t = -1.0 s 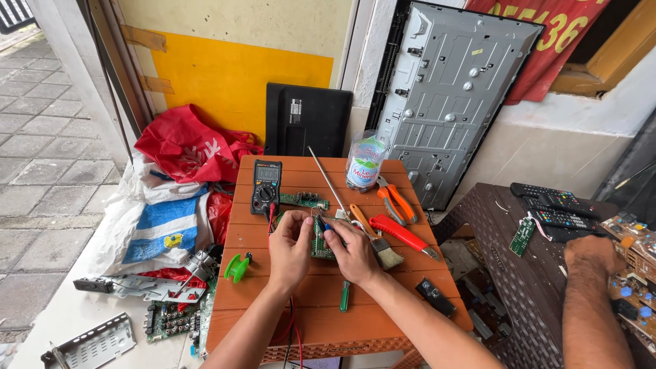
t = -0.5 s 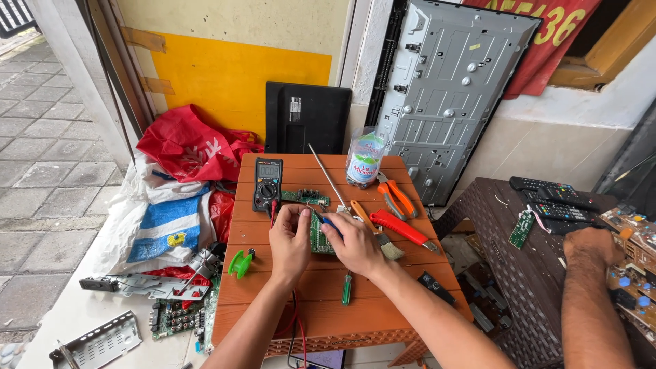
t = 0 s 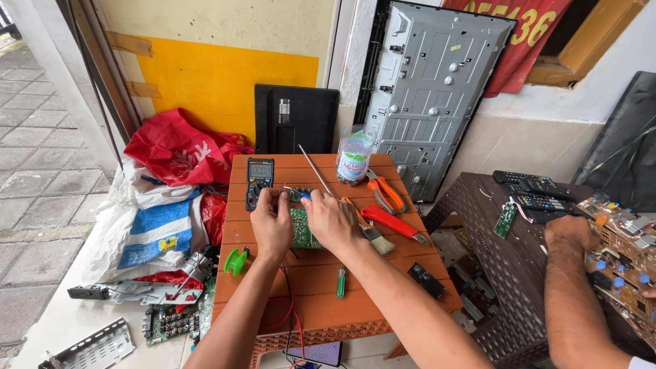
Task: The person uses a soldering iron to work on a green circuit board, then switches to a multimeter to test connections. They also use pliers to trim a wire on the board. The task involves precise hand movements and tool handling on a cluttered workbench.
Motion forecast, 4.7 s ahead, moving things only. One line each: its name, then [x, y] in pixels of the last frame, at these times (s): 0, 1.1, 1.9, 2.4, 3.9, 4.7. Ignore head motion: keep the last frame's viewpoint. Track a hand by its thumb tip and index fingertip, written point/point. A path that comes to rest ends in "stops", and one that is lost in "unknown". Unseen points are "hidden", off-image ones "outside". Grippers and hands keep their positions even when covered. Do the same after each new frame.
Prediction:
blue-handled cutting pliers: [303, 195] [344, 207] [329, 213] [327, 216] hidden [387, 219]
short thin wire: [286, 190] [319, 200] [313, 206] [311, 210] [310, 206] [303, 213]
left hand: [281, 194]/[286, 196] [311, 201]/[321, 202] [311, 212]/[306, 222] [312, 214]/[307, 223] [305, 208]/[310, 212] [299, 213]/[306, 217]
right hand: [304, 201]/[315, 206] [344, 214]/[334, 196] [330, 221]/[319, 204] [328, 222]/[318, 207] [342, 175]/[350, 184] [330, 216]/[326, 204]

